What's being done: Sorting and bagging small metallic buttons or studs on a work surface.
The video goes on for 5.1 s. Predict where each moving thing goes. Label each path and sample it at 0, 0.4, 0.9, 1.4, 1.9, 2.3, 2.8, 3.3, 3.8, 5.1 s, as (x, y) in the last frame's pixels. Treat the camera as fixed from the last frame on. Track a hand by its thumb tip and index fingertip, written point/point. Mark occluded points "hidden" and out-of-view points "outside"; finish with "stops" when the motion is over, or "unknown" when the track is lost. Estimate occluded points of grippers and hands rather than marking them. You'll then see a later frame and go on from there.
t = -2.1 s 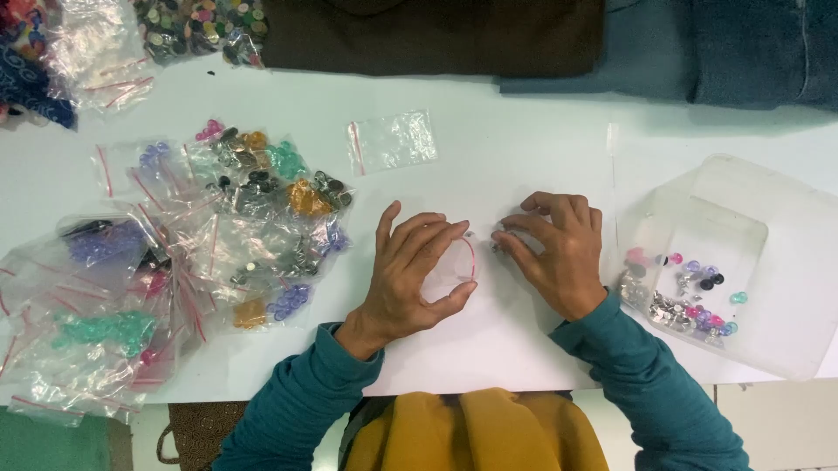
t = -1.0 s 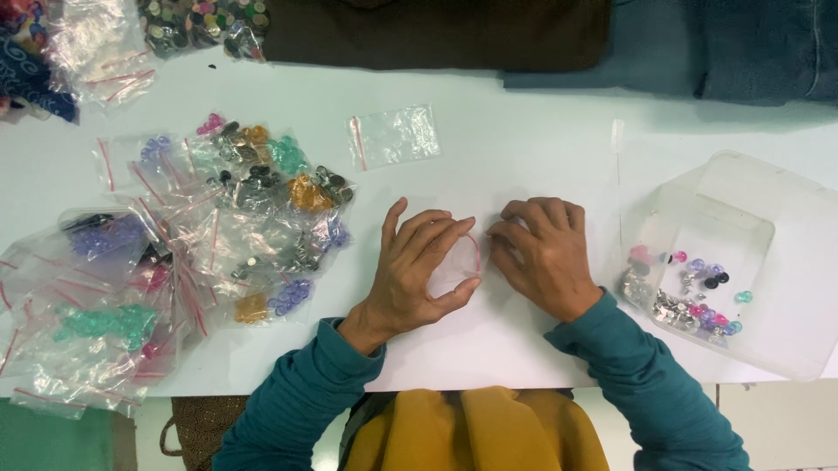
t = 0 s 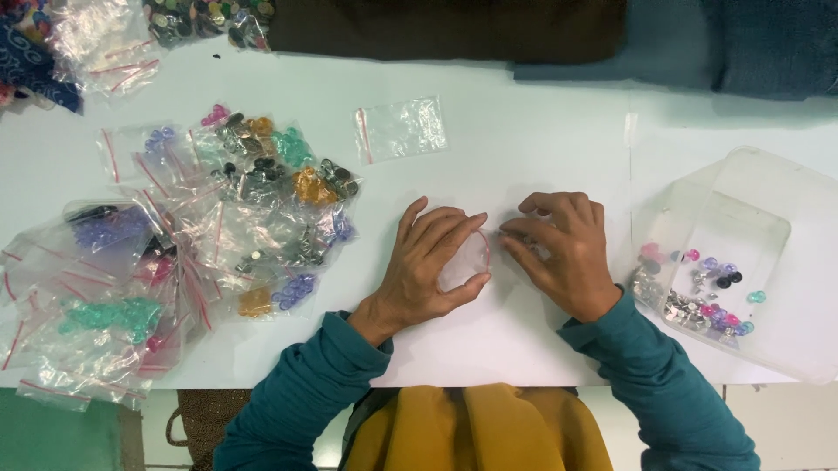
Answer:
small clear zip bag with red seal: (463, 259) (463, 259) (465, 262) (464, 260) (464, 261) (476, 276) (474, 272) (464, 262) hidden (468, 268)
left hand: (489, 276)/(483, 218) (489, 277)/(484, 218) (492, 279)/(487, 222) (490, 278)/(485, 220) (490, 278)/(485, 220) (501, 293)/(504, 237) (498, 289)/(499, 231) (490, 282)/(484, 221) unknown
right hand: (505, 234)/(508, 229) (505, 235)/(506, 232) (521, 239)/(513, 234) (556, 256)/(548, 242) (541, 254)/(535, 251) (506, 277)/(498, 271) (537, 230)/(530, 223) (517, 231)/(519, 229) (513, 237)/(516, 233) (533, 239)/(528, 226)

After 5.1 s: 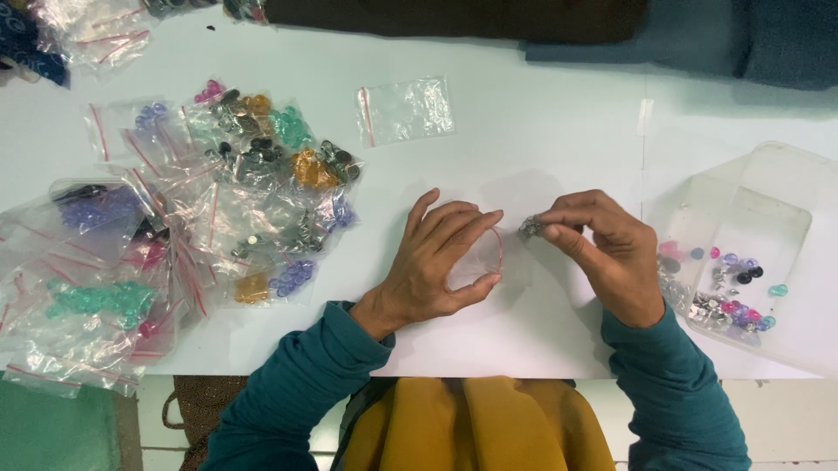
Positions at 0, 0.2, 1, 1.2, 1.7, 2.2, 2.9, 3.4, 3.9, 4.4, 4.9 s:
small clear zip bag with red seal: (474, 258) (453, 254) (473, 251) (474, 252) (476, 256) (477, 256) (461, 252) (469, 253) (478, 260) stops
left hand: (499, 276)/(499, 217) (480, 283)/(464, 215) (498, 270)/(497, 213) (498, 270)/(498, 213) (500, 273)/(502, 216) (501, 273)/(502, 217) (487, 276)/(476, 221) (495, 279)/(490, 222) (499, 279)/(502, 223) stops
right hand: (543, 229)/(538, 215) (552, 207)/(549, 199) (545, 210)/(541, 211) (547, 208)/(540, 208) (516, 248)/(506, 246) (541, 224)/(531, 217) (546, 214)/(543, 211) (545, 229)/(545, 224) (543, 225)/(541, 225) (534, 235)/(538, 223) (549, 243)/(550, 230)

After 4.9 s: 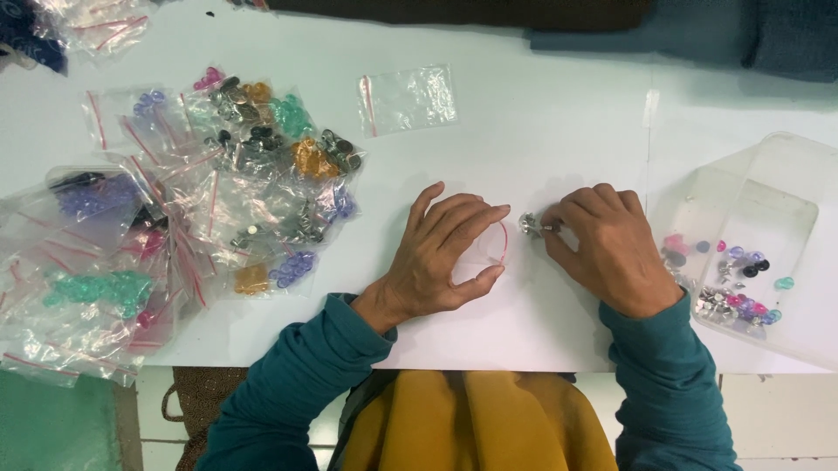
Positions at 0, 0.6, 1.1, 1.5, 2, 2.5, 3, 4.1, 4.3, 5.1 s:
small clear zip bag with red seal: (478, 250) (482, 254) (472, 244) (466, 238) (473, 242) (482, 253) (479, 248) (482, 253) (481, 254) (468, 242)
left hand: (502, 270)/(506, 214) (503, 272)/(512, 216) (495, 254)/(493, 207) (489, 258)/(480, 204) (497, 264)/(497, 208) (503, 271)/(511, 214) (502, 268)/(507, 209) (504, 273)/(511, 214) (504, 273)/(511, 215) (495, 265)/(489, 204)
right hand: (551, 235)/(552, 222) (515, 251)/(515, 239) (563, 225)/(558, 210) (554, 233)/(548, 223) (547, 229)/(543, 227) (521, 254)/(511, 247) (545, 229)/(537, 217) (518, 255)/(512, 249) (521, 253)/(514, 247) (536, 216)/(530, 214)

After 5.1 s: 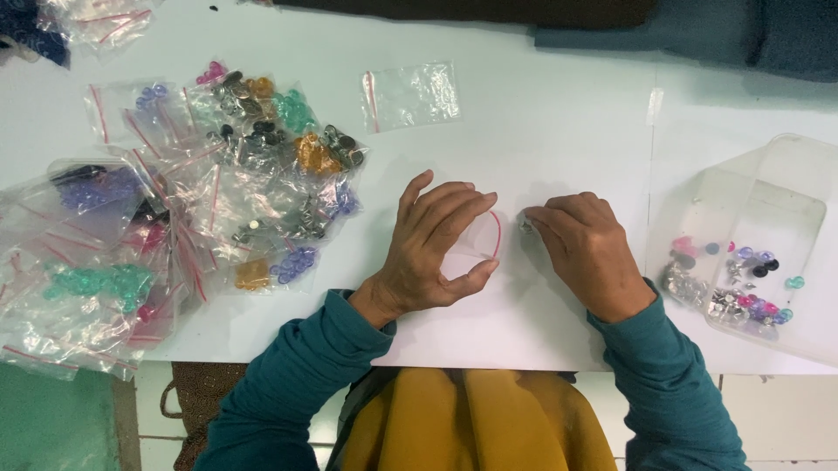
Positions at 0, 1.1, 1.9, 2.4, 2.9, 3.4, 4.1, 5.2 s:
small clear zip bag with red seal: (471, 241) (482, 247) (472, 239) (479, 241) (483, 248) (479, 246) (482, 248) (488, 249)
bunch of small silver studs: (526, 222) (519, 232) (525, 227) (528, 225) (522, 231) hidden hidden (476, 259)
left hand: (498, 264)/(493, 203) (506, 267)/(511, 206) (499, 262)/(490, 197) (502, 261)/(503, 201) (505, 267)/(511, 207) (502, 264)/(507, 204) (504, 267)/(510, 207) (507, 272)/(512, 212)
right hand: (540, 216)/(534, 214) (527, 245)/(515, 238) (528, 224)/(524, 221) (542, 222)/(534, 215) (527, 243)/(520, 239) (538, 230)/(533, 220) (534, 236)/(527, 229) (504, 260)/(512, 194)

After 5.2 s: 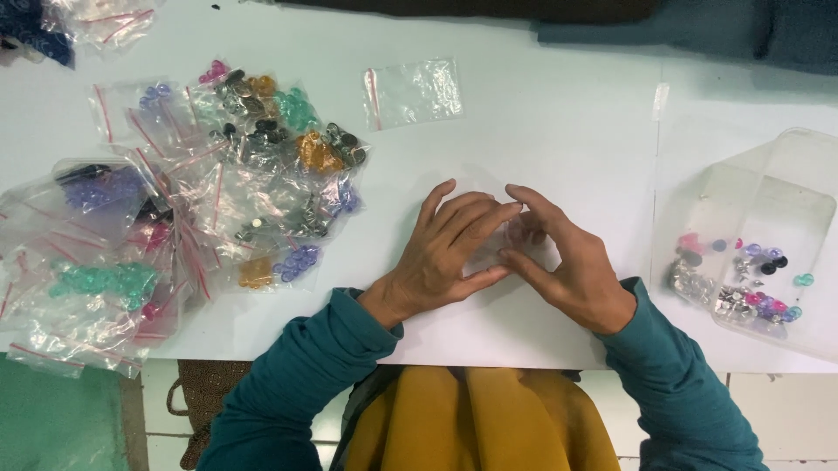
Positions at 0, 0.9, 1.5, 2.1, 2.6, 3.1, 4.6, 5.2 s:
small clear zip bag with red seal: (491, 245) (539, 164) (546, 147) (542, 154) (534, 140) (536, 165) (531, 170) (516, 152)
bunch of small silver studs: (479, 255) (504, 207) (522, 174) (514, 179) (531, 175) (531, 187) (530, 193) (525, 186)
left hand: (510, 268)/(515, 207) (536, 188)/(533, 178) (529, 181)/(529, 163) (526, 183)/(530, 159) (523, 177)/(526, 150) (532, 177)/(527, 174) (527, 188)/(519, 188) (519, 174)/(512, 174)
right hand: (507, 256)/(515, 189) (568, 163)/(596, 103) (539, 176)/(536, 170) (531, 184)/(532, 180) (552, 167)/(539, 173) (539, 184)/(538, 182) (563, 167)/(551, 179) (545, 178)/(540, 181)

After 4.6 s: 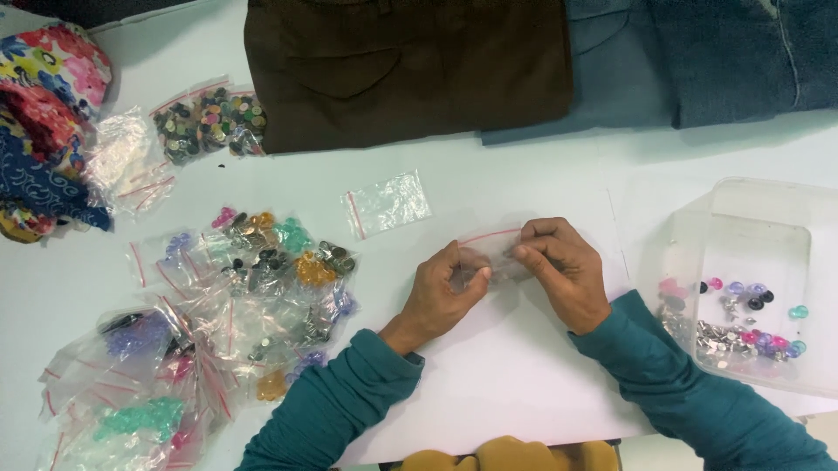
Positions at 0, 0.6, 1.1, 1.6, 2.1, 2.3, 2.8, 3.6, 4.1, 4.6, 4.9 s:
small clear zip bag with red seal: (492, 255) (475, 242) (492, 257) (495, 261) (495, 278) (486, 272) (490, 272) (489, 267) (473, 270) (485, 267) (476, 275)
bunch of small silver studs: (495, 275) (490, 270) (494, 281) (498, 283) hidden hidden hidden hidden (467, 299) (482, 285) hidden
left hand: (491, 272)/(485, 272) (480, 261)/(476, 261) (491, 270)/(484, 266) (494, 278)/(486, 273) (496, 278)/(489, 263) (483, 267)/(486, 262) (489, 269)/(483, 267) (485, 261)/(476, 265) (466, 253)/(460, 260) (481, 265)/(472, 267) (476, 266)/(477, 260)
right hand: (519, 249)/(512, 259) (505, 260)/(503, 262) (497, 267)/(500, 260) (520, 255)/(515, 252) (506, 271)/(502, 264) (483, 291)/(480, 285) (471, 296)/(469, 293) (458, 293)/(457, 290) (478, 293)/(478, 293) (491, 274)/(490, 273) (486, 286)/(490, 286)

